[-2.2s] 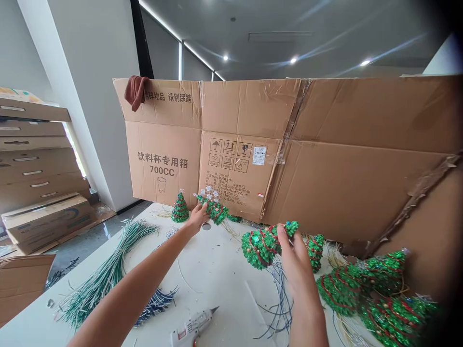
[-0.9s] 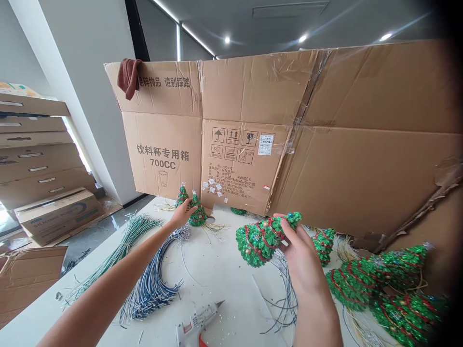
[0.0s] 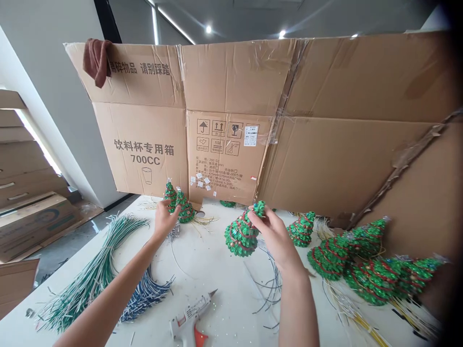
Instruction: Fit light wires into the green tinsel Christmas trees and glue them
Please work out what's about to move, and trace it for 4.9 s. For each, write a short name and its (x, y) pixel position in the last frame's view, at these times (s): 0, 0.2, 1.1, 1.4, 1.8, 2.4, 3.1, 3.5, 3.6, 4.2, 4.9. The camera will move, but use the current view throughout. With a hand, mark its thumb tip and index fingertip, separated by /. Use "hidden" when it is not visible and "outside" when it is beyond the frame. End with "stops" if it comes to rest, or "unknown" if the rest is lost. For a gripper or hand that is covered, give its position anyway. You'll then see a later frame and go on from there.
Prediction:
green tinsel Christmas tree: (244, 232) (242, 242) (220, 248) stops
light wire with clear star tip: hidden hidden hidden hidden hidden hidden hidden hidden (267, 252) (254, 245) (237, 232)
left hand: (179, 204)/(171, 200) (180, 200)/(177, 200) (201, 208)/(201, 212) (176, 203)/(177, 213) (158, 204)/(168, 217) (174, 199)/(178, 209) (226, 255)/(228, 250) (227, 247)/(230, 244) (228, 249)/(231, 245) (240, 237)/(241, 225) (243, 234)/(249, 235)
right hand: (249, 210)/(248, 213) (238, 222)/(241, 225) (220, 233)/(224, 235) (219, 239)/(225, 239) (216, 242)/(224, 239) (260, 227)/(261, 226) (257, 240)/(260, 238) (259, 226)/(260, 223) (263, 223)/(261, 223) (291, 213)/(278, 198) (293, 212)/(270, 200)

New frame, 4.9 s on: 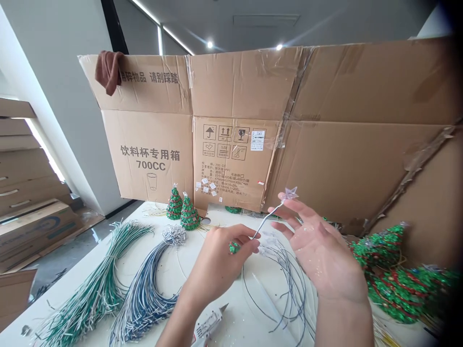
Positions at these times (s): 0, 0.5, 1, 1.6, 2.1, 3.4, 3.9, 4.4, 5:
light wire with clear star tip: (253, 238) (252, 228) (271, 235) (267, 200) (259, 219) (253, 225) (251, 222) (253, 226) (253, 237)
left hand: (258, 240)/(266, 242) (240, 240)/(245, 240) (236, 246)/(239, 253) (235, 219)/(237, 219) (245, 227)/(250, 227) (243, 227)/(248, 232) (238, 230)/(239, 235) (235, 242)/(237, 235) (237, 260)/(235, 253)
right hand: (316, 215)/(289, 202) (343, 209)/(318, 187) (327, 207)/(321, 202) (298, 205)/(293, 219) (253, 218)/(254, 219) (246, 222)/(244, 223) (249, 220)/(247, 224) (248, 221)/(245, 225) (250, 236)/(247, 240)

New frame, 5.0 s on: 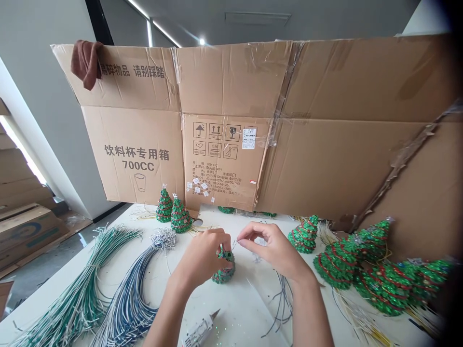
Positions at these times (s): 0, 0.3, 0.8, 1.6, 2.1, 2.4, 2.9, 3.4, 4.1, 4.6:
light wire with clear star tip: (244, 240) (249, 238) (248, 240) (247, 235) (241, 232) (240, 232) (238, 234) (241, 231) (243, 231) (250, 231)
left hand: (228, 264)/(226, 256) (228, 270)/(229, 263) (229, 276)/(230, 268) (229, 277)/(230, 265) (229, 274)/(230, 264) (228, 274)/(229, 265) (227, 269)/(228, 263) (226, 269)/(228, 262) (228, 265)/(229, 259) (233, 252)/(234, 250)
right hand: (240, 238)/(238, 243) (241, 248)/(238, 253) (239, 258)/(235, 263) (244, 258)/(240, 271) (250, 259)/(244, 271) (253, 263)/(249, 269) (252, 266)/(245, 273) (249, 258)/(240, 268) (246, 251)/(237, 261) (247, 238)/(239, 244)

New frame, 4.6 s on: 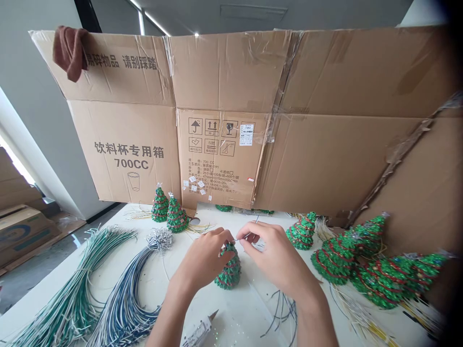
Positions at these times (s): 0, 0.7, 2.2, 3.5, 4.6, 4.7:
left hand: (231, 251)/(232, 249) (230, 245)/(233, 245) (238, 240)/(241, 245) (239, 232)/(243, 237) (228, 252)/(233, 247) (228, 253)/(233, 250)
right hand: (245, 238)/(237, 244) (243, 238)/(235, 242) (247, 233)/(245, 238) (246, 230)/(245, 236) (242, 239)/(241, 246) (241, 241)/(240, 247)

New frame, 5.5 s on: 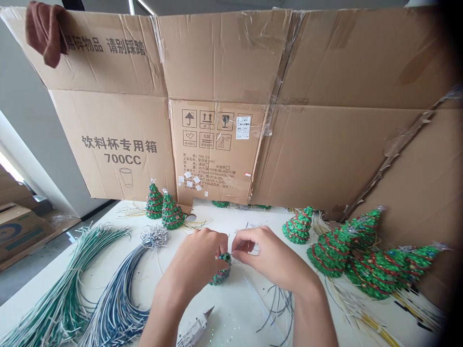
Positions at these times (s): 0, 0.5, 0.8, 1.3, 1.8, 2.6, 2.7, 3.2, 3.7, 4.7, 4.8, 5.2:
green tinsel Christmas tree: (222, 267) (224, 268) (223, 268) (223, 267) (220, 266) (217, 265) (217, 265) (213, 265) stops
light wire with clear star tip: (242, 235) (241, 236) (238, 235) (232, 232) (234, 233) (238, 229) (238, 229) (224, 229) (225, 228) (230, 202) (235, 196) (245, 197)
left hand: (223, 263)/(226, 261) (223, 271)/(227, 267) (222, 270)/(226, 268) (226, 262)/(226, 262) (221, 257)/(222, 255) (216, 248)/(217, 247) (216, 247)/(216, 245) (216, 241)/(219, 236) (214, 233)/(215, 238) (220, 225)/(218, 234) (219, 227)/(217, 235) (217, 232)/(217, 236)
right hand: (237, 252)/(232, 261) (241, 260)/(233, 270) (241, 262)/(231, 273) (238, 259)/(230, 271) (236, 249)/(225, 261) (231, 235)/(223, 253) (230, 234)/(222, 252) (227, 234)/(221, 235) (227, 234)/(219, 224) (227, 221)/(219, 199) (229, 217)/(226, 193) (242, 208)/(244, 187)

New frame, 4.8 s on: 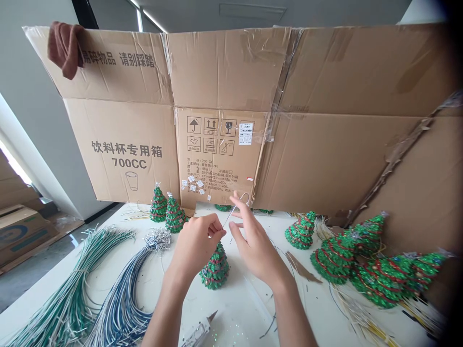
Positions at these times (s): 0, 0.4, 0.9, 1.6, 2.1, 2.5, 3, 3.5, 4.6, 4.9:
light wire with clear star tip: (238, 200) (248, 201) (241, 202) (245, 203) (235, 200) (241, 205) (234, 210) (229, 214) (227, 222) (225, 225)
left hand: (223, 230)/(221, 238) (220, 235)/(221, 239) (227, 217)/(226, 224) (222, 230)/(224, 236) (229, 217)/(226, 218) (228, 221)/(228, 229) (221, 227)/(222, 234) (222, 221)/(224, 224) (219, 230)/(222, 235) (216, 234)/(220, 239)
right hand: (233, 221)/(230, 197) (245, 211)/(247, 191) (241, 214)/(237, 194) (249, 210)/(252, 189) (241, 213)/(240, 193) (240, 214)/(239, 192) (237, 216)/(228, 204) (228, 223)/(217, 215) (229, 221)/(223, 219) (226, 224)/(220, 222)

